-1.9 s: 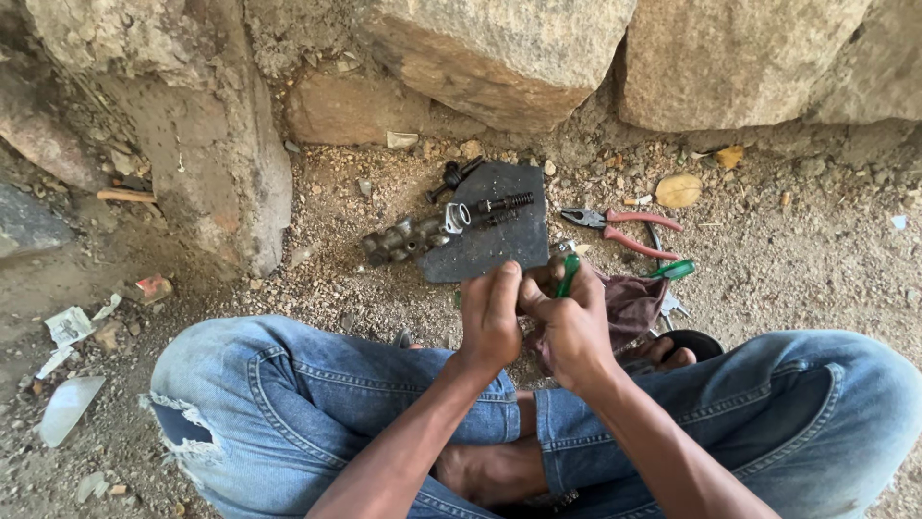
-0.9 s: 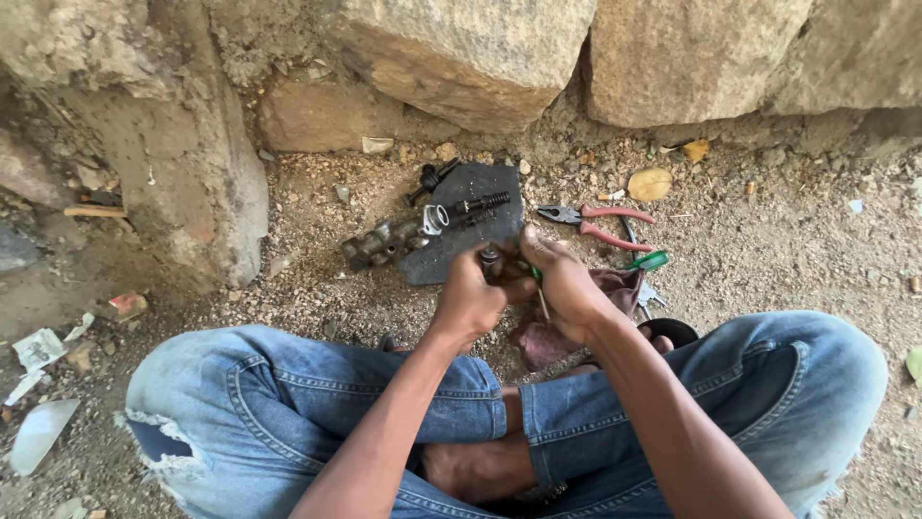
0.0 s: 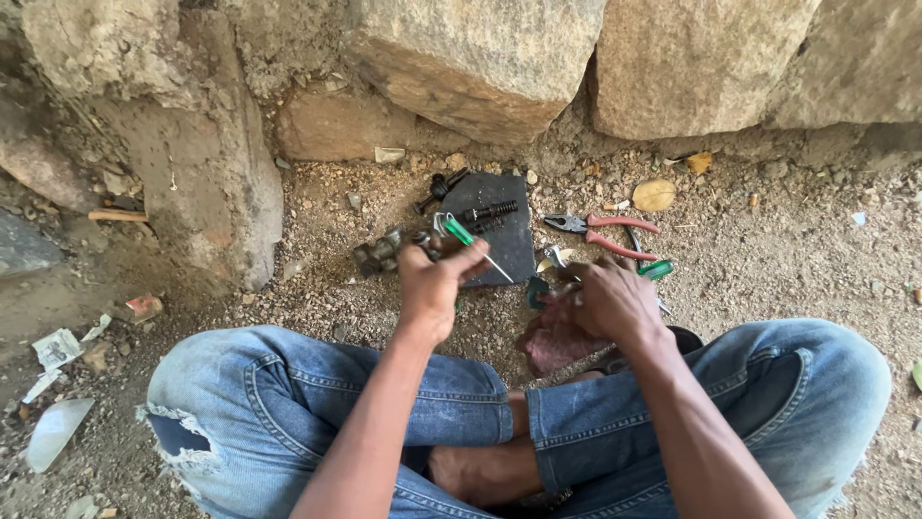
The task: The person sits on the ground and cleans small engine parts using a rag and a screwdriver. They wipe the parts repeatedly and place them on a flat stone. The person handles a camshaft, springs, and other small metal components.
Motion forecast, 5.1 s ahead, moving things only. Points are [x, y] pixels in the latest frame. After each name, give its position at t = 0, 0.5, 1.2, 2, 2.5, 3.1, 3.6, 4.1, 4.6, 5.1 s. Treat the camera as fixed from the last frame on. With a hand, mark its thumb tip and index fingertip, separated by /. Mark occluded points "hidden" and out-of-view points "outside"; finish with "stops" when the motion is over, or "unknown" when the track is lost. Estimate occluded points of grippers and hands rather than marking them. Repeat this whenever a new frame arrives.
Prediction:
small green-handled screwdriver: [468, 241] [490, 256] [509, 266] [531, 278] [417, 263] [508, 262] [587, 261] [608, 253] [576, 279] [558, 273]
maroon rag: [565, 332] [545, 297] [590, 264] [597, 266] [547, 314] [547, 314] [568, 305] [570, 295] [536, 298] [529, 312]
small metal piston with spring: [426, 245] [451, 252] [495, 264] [496, 279] [418, 250] [429, 259] [456, 267] [481, 276] [506, 284] [498, 296]
left hand: [482, 245]/[467, 248] [502, 260]/[486, 262] [517, 292]/[509, 267] [496, 267]/[508, 262] [406, 227]/[416, 228] [426, 228]/[429, 230] [544, 287]/[544, 290] [511, 289]/[513, 294] [517, 285]/[523, 288] [517, 271]/[517, 279]
right hand: [566, 299]/[562, 275] [550, 286]/[548, 279] [527, 268]/[515, 256] [509, 296]/[510, 269] [429, 173]/[454, 162] [423, 164]/[437, 164] [564, 276]/[555, 277] [588, 279]/[592, 259] [551, 303]/[536, 265] [533, 279]/[538, 269]

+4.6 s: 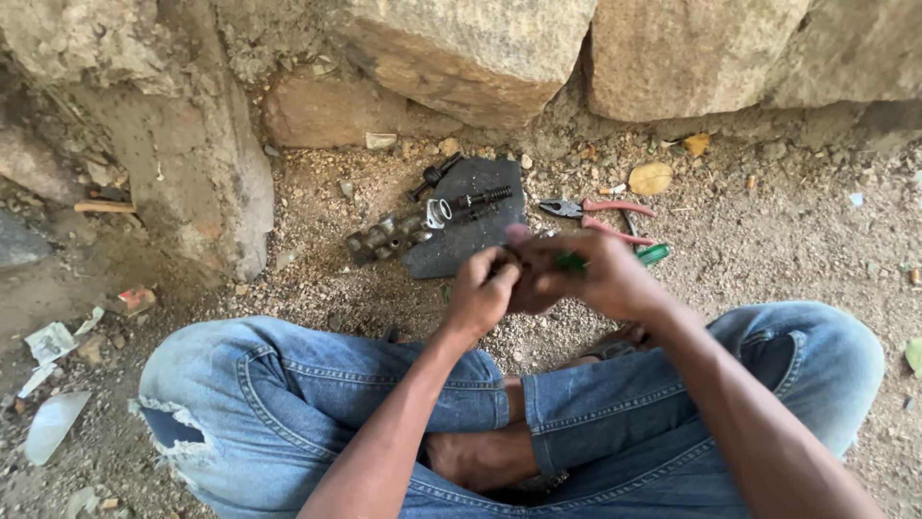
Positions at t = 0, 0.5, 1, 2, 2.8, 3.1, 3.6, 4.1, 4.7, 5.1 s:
small green-handled screwdriver: [571, 262] [552, 257] [559, 247] [559, 252] [549, 262] [557, 254] [557, 254] [547, 265] [562, 257] [553, 256]
maroon rag: [530, 283] [523, 297] [530, 304] [539, 317] [525, 321] [529, 314] [520, 300] [515, 309] [519, 285] [524, 301]
small metal piston with spring: [500, 268] [492, 281] [498, 289] [515, 300] [502, 303] hidden hidden hidden [498, 285] [499, 297]
left hand: [511, 269]/[518, 272] [512, 255]/[511, 263] [522, 267]/[522, 260] [531, 264]/[538, 282] [510, 274]/[520, 280] [519, 263]/[527, 281] [503, 250]/[518, 263] [502, 250]/[525, 268] [489, 250]/[512, 258] [511, 255]/[524, 262]
right hand: [545, 288]/[530, 249] [527, 263]/[532, 253] [522, 253]/[532, 258] [523, 233]/[542, 253] [523, 279]/[523, 261] [529, 260]/[526, 260] [528, 250]/[525, 248] [515, 270]/[514, 251] [524, 256]/[520, 234] [526, 258]/[525, 246]

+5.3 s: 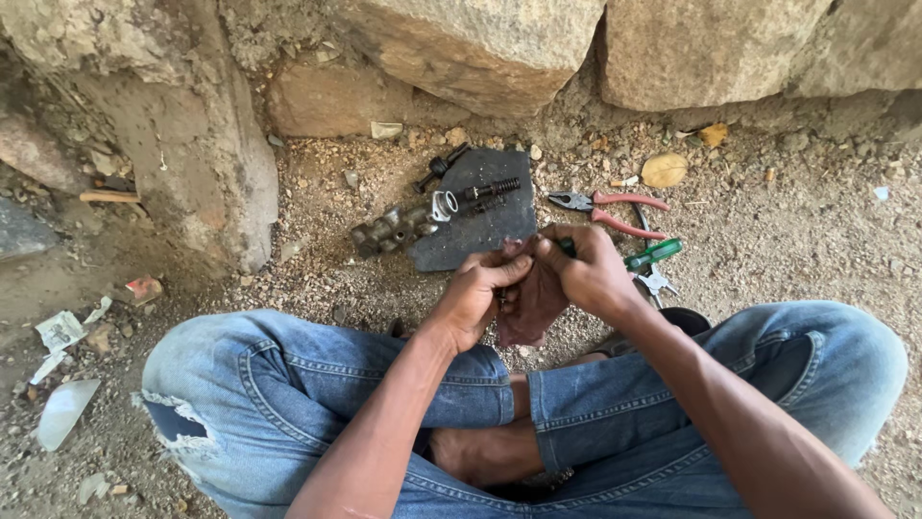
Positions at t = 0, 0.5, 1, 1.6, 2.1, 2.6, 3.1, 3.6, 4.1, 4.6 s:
small green-handled screwdriver: [565, 248] [559, 258] [559, 255] [556, 265] [595, 233] [574, 248] [566, 247] [574, 252] [569, 247] [572, 255]
maroon rag: [532, 303] [525, 294] [544, 319] [523, 300] [543, 262] [529, 256] [521, 261] [532, 275] stops
small metal piston with spring: [503, 293] [499, 287] [508, 283] [504, 295] [498, 263] [514, 275] [502, 283] [502, 285] [508, 283] [498, 285]
left hand: [526, 261]/[534, 268] [509, 256]/[525, 250] [536, 290]/[543, 290] [507, 264]/[515, 266] [494, 248]/[499, 245] [515, 255]/[524, 262] [515, 252]/[522, 253] stops
right hand: [540, 246]/[531, 247] [522, 261]/[520, 236] [527, 254]/[524, 245] [526, 277]/[522, 246] [562, 229]/[548, 230] [537, 247]/[533, 241] [533, 251]/[532, 236] [532, 255]/[525, 239] [532, 246]/[530, 247] [531, 252]/[525, 236]

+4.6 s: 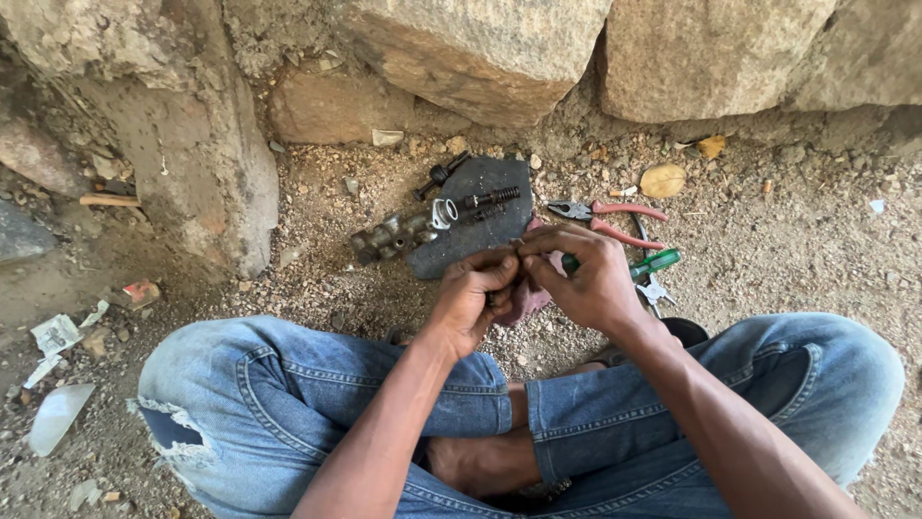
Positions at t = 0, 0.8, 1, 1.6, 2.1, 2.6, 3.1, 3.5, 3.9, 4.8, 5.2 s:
maroon rag: [529, 291] [530, 287] [522, 287] [500, 324] [502, 318] [513, 316] [518, 317] [523, 317] [529, 317] [519, 309] [520, 308]
small metal piston with spring: [497, 294] [481, 269] [477, 269] [492, 279] [485, 278] [495, 283] [496, 286] [509, 274] [502, 273] [483, 269] [477, 266]
small black rubber seal: hidden [522, 254] [522, 256] [528, 291] [521, 280] [527, 272] [528, 277] [518, 265] [521, 263] [529, 257] [529, 263]
left hand: [512, 262]/[520, 261] [523, 272]/[522, 257] [525, 271]/[521, 253] [526, 306]/[527, 286] [508, 286]/[518, 274] [517, 284]/[518, 278] [522, 292]/[517, 283] [518, 286]/[509, 281] [518, 283]/[517, 275] [523, 269]/[521, 251] [521, 266]/[522, 258]
right hand: [530, 262]/[524, 246] [537, 265]/[531, 260] [541, 262]/[528, 258] [537, 288]/[532, 262] [535, 282]/[531, 260] [534, 277]/[532, 258] [540, 284]/[537, 255] [534, 277]/[525, 260] [533, 272]/[528, 279] [534, 273]/[530, 247] [538, 275]/[539, 259]

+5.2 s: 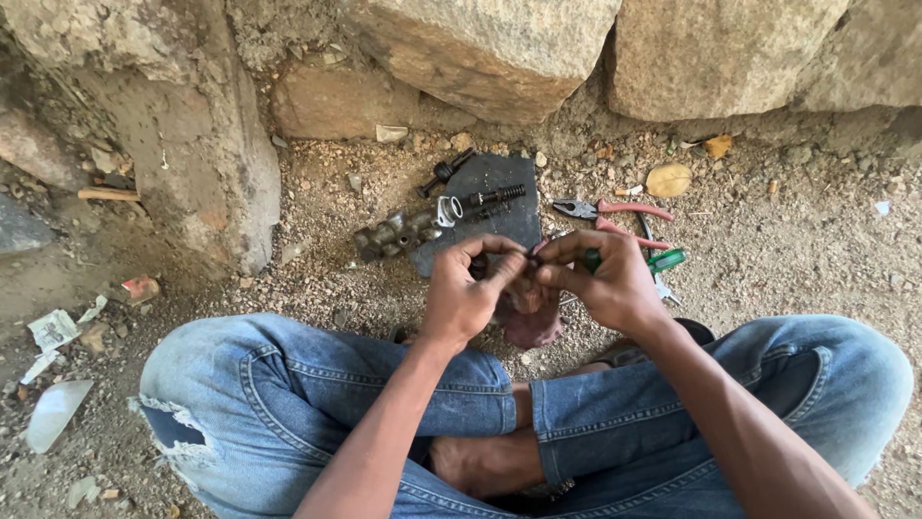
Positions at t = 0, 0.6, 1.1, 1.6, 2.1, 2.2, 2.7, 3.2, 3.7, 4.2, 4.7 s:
small green-handled screwdriver: [592, 259] [599, 258] [598, 261] [602, 260] [558, 278] [548, 283] [531, 301] [591, 265] [587, 256] [542, 249] [571, 239]
maroon rag: [530, 310] [539, 308] [541, 313] [580, 330] stops
small metal piston with spring: [481, 265] [488, 268] [500, 282] [493, 266] [487, 276] [490, 280] [492, 285] [519, 269] [518, 261] [495, 257] [504, 259]
small black rubber seal: [533, 262] [540, 253] [543, 263] [545, 262] [502, 282] [496, 284] [493, 286] [530, 269] hidden hidden hidden
left hand: [525, 266]/[526, 258] [521, 263]/[523, 264] [515, 281]/[513, 282] [516, 275]/[514, 277] [466, 249]/[490, 243] [467, 253]/[493, 247] [469, 254]/[492, 250] [521, 263]/[525, 263] [512, 252]/[517, 237] [497, 252]/[497, 252] [502, 269]/[501, 237]
right hand: [542, 275]/[543, 258] [549, 267]/[547, 246] [550, 277]/[547, 251] [555, 277]/[555, 256] [518, 291]/[513, 272] [511, 296]/[505, 275] [507, 305]/[506, 281] [546, 278]/[544, 258] [551, 260]/[546, 246] [538, 250]/[530, 236] [553, 253]/[552, 235]

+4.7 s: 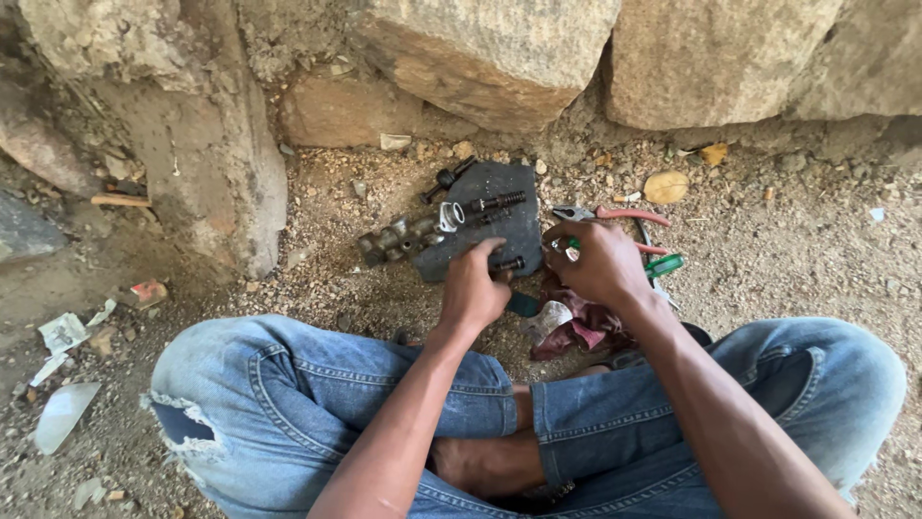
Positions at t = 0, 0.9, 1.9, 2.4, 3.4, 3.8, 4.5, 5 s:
small green-handled screwdriver: [571, 245] [539, 261] [545, 255] [533, 272] [551, 257] [550, 259] [588, 232] [609, 225]
small metal piston with spring: [506, 265] [508, 251] [493, 256] [497, 264] [479, 263] [485, 269] [479, 217] [485, 232]
small black rubber seal: hidden hidden [507, 256] [512, 266] [523, 250] stops
left hand: [503, 275]/[502, 243] [520, 259]/[518, 237] [496, 265]/[504, 245] [500, 272]/[507, 260] [497, 261]/[497, 248] [504, 270]/[502, 257] [484, 231]/[483, 221] [516, 245]/[508, 237]
right hand: [553, 258]/[552, 241] [525, 263]/[525, 242] [522, 270]/[527, 255] [521, 280]/[524, 261] [523, 255]/[526, 234] [530, 259]/[533, 239] [568, 242]/[570, 214] [573, 237]/[580, 215]

